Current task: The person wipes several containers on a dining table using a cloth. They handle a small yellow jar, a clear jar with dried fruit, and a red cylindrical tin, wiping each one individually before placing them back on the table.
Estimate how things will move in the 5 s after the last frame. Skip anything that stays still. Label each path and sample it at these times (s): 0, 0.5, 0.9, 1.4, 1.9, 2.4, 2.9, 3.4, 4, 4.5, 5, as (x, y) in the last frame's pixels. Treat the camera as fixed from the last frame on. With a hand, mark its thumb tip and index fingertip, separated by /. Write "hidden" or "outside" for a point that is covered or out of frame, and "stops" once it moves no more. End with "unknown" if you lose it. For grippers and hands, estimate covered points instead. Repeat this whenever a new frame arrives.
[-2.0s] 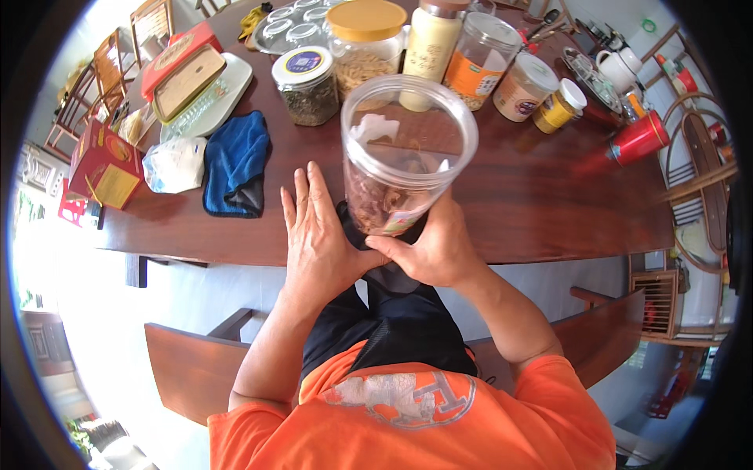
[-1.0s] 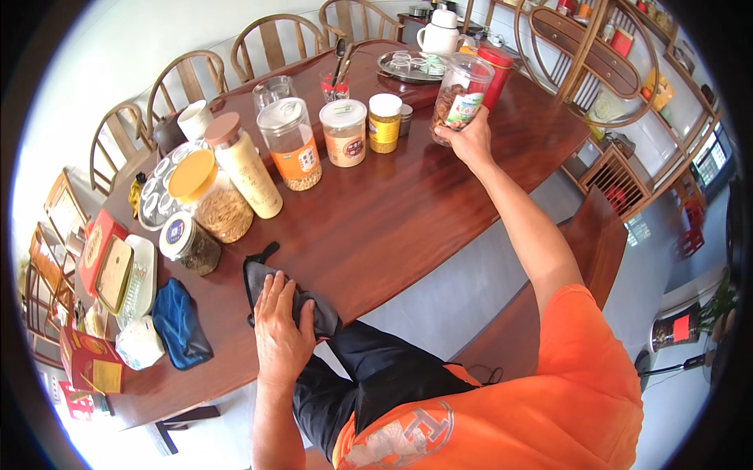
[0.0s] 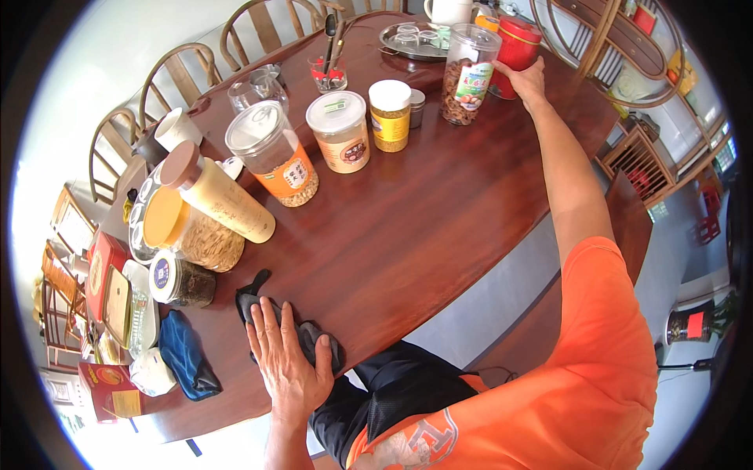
red cylindrical tin: (514, 56) (531, 76) (529, 138) (185, 430) (197, 401) (208, 397) (227, 368) (224, 401) (211, 439) (245, 391) (206, 409)
gray and pink cloth: (294, 327) (294, 327) (294, 327) (294, 327) (297, 316) (327, 288) (279, 386) (247, 361) (345, 426) (272, 438) (289, 349)
left hand: (320, 340)/(281, 308) (320, 335)/(282, 304) (315, 333)/(273, 299) (237, 422)/(191, 353) (198, 378)/(202, 344) (204, 368)/(210, 336) (220, 354)/(250, 311) (196, 375)/(217, 328) (218, 419)/(238, 349) (259, 377)/(261, 330) (204, 383)/(206, 348)
right hand: (492, 63)/(536, 56) (516, 80)/(539, 71) (534, 169)/(530, 121) (297, 382)/(237, 290) (311, 318)/(315, 304) (335, 251)/(317, 257) (331, 446)/(283, 426) (281, 416)/(236, 336) (322, 424)/(273, 308) outside/(274, 440) (321, 404)/(289, 336)

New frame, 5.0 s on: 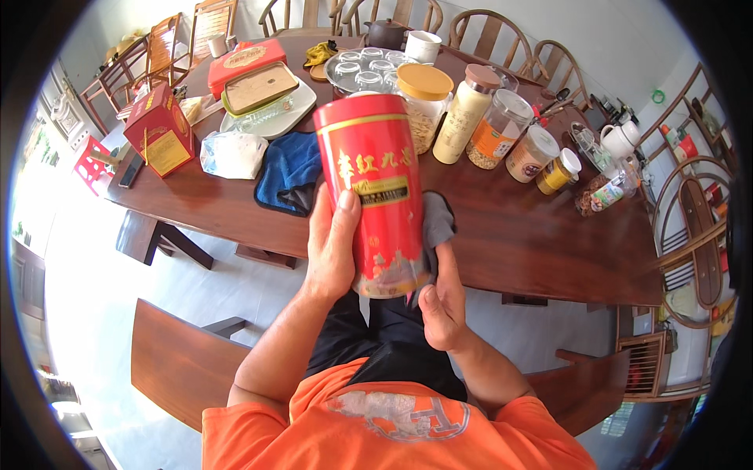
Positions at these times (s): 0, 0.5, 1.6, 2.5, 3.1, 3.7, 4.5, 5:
red cylindrical tin: (374, 196) (395, 194) (308, 184) (308, 195) (342, 212) (330, 208) (386, 165) (391, 194)
gray and pink cloth: (437, 229) (421, 233) (396, 266) (467, 260) (431, 253) (404, 293) (501, 213) (392, 144)
left hand: (346, 189)/(356, 175) (408, 218)/(381, 184) (290, 201)/(297, 171) (279, 200)/(305, 173) (300, 235)/(319, 188) (384, 245)/(326, 185) (426, 213)/(364, 157) (433, 224)/(382, 165)
right hand: (425, 283)/(428, 225) (415, 312)/(397, 238) (428, 310)/(395, 236) (436, 322)/(418, 250) (431, 178)/(373, 189) (419, 229)/(375, 215) (518, 214)/(510, 172) (375, 192)/(389, 138)

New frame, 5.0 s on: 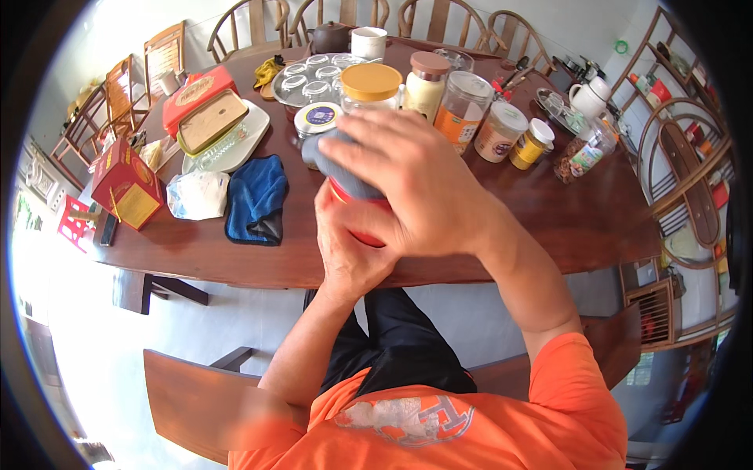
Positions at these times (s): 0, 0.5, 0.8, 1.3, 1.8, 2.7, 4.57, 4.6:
red cylindrical tin: (359, 206) (388, 197) (387, 186) (385, 196) (381, 197) (355, 214) (285, 253) (282, 252)
gray and pink cloth: (341, 162) (404, 150) (402, 259) (446, 189) (370, 273) (397, 167) (419, 274) (413, 276)
left hand: (408, 227)/(344, 178) (410, 241)/(341, 173) (392, 233)/(333, 173) (385, 249)/(343, 185) (327, 225)/(350, 185) (351, 251)/(334, 189) (257, 290)/(237, 230) (251, 291)/(237, 230)
right hand: (332, 216)/(339, 154) (480, 182)/(427, 113) (440, 184)/(391, 175) (423, 258)/(421, 171) (364, 311)/(365, 280) (407, 162)/(374, 140) (399, 249)/(392, 218) (391, 255)/(386, 221)

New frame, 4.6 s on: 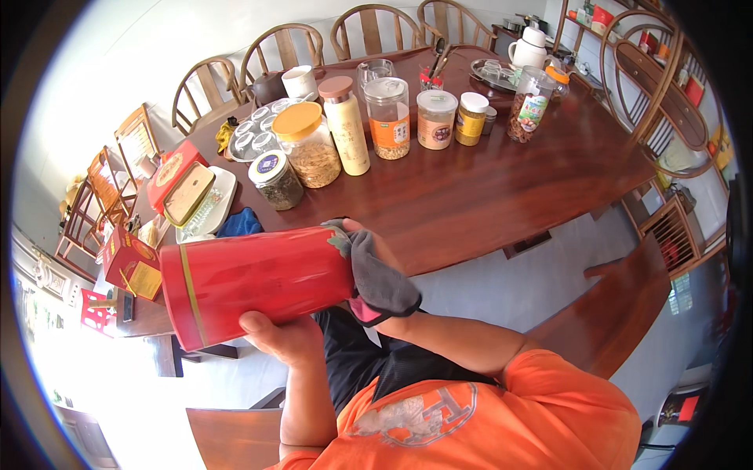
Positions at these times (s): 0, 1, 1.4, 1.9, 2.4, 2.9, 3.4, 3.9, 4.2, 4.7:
red cylindrical tin: (259, 284) (287, 313) (311, 315) (334, 309) (324, 318) (360, 198) (403, 174) (427, 167) (432, 170) (446, 172)
gray and pink cloth: (376, 276) (381, 282) (391, 272) (415, 312) (431, 287) (459, 237) (483, 274) (421, 217) (438, 165) (433, 233)
left hand: (236, 318)/(224, 276) (287, 359)/(245, 301) (313, 368)/(264, 305) (380, 354)/(295, 286) (372, 364)/(279, 294) (371, 224)/(338, 187) (376, 148)/(396, 147) (400, 156)/(444, 161) (396, 170)/(425, 147) (418, 174)/(449, 168)
right hand: (349, 263)/(340, 235) (335, 266)/(314, 261) (375, 258)/(348, 267) (398, 280)/(368, 284) (442, 266)/(423, 272) (434, 222)/(430, 211) (465, 253)/(463, 231) (409, 226)/(426, 164) (455, 134)/(471, 99) (432, 232)/(451, 175)

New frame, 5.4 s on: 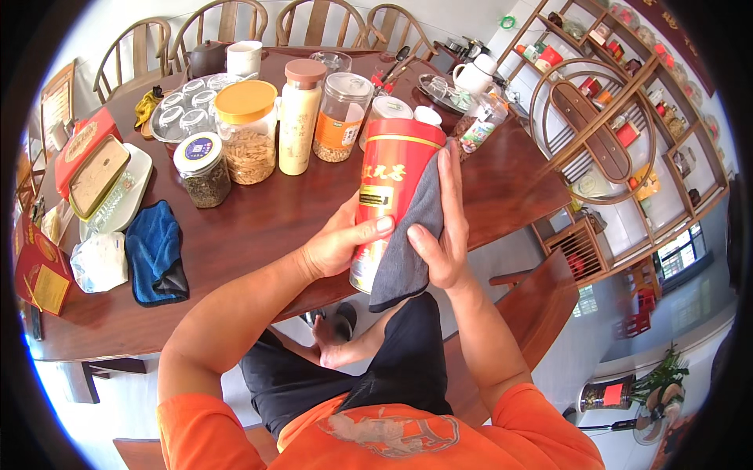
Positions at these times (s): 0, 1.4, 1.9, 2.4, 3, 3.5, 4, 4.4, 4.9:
red cylindrical tin: (391, 200) (389, 231) (394, 235) (386, 207) (393, 211) (386, 174) (388, 200) (403, 200) (399, 211)
gray and pink cloth: (412, 235) (445, 221) (438, 216) (397, 249) (437, 249) (394, 221) (400, 213) (419, 219) (426, 220)
left hand: (382, 209)/(397, 187) (366, 196)/(397, 200) (381, 205)/(406, 203) (352, 187)/(384, 179) (375, 214)/(387, 185) (351, 176)/(383, 172) (359, 192)/(361, 159) (376, 216)/(378, 163) (369, 205)/(388, 173)
right hand: (410, 228)/(443, 150) (457, 184)/(460, 168) (448, 173)/(451, 158) (410, 229)/(454, 178) (433, 223)/(428, 187) (361, 254)/(370, 189) (425, 182)/(423, 152) (440, 192)/(469, 143) (447, 185)/(455, 140)

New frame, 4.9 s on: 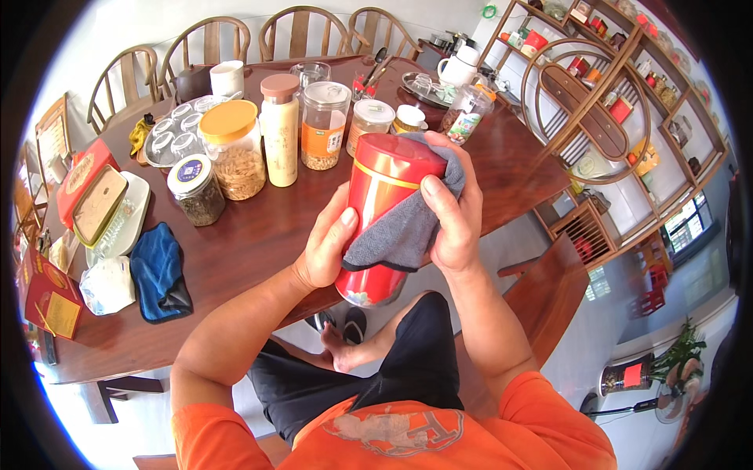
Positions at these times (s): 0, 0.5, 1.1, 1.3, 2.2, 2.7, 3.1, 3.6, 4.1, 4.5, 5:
red cylindrical tin: (384, 211) (381, 236) (380, 184) (380, 179) (332, 225) (370, 198) (371, 195) (381, 192) (376, 187) (367, 190) (343, 192)
gray and pink cloth: (408, 217) (430, 244) (406, 240) (401, 243) (397, 248) (411, 255) (407, 259) (406, 256) (392, 247) (395, 237) (397, 226)
left hand: (351, 209)/(370, 175) (320, 196)/(375, 188) (399, 233)/(339, 136) (398, 231)/(341, 139) (284, 186)/(328, 160) (363, 250)/(314, 133) (366, 257)/(312, 162) (388, 247)/(352, 162) (387, 232)/(352, 153) (382, 227)/(344, 153) (369, 227)/(353, 155)
right hand: (424, 180)/(430, 134) (444, 199)/(423, 146) (429, 193)/(404, 158) (430, 191)/(401, 158) (376, 220)/(411, 161) (411, 224)/(432, 173) (416, 222)/(429, 177) (425, 212)/(426, 168) (420, 189)/(402, 160) (424, 174)/(409, 156) (417, 150)/(394, 122)

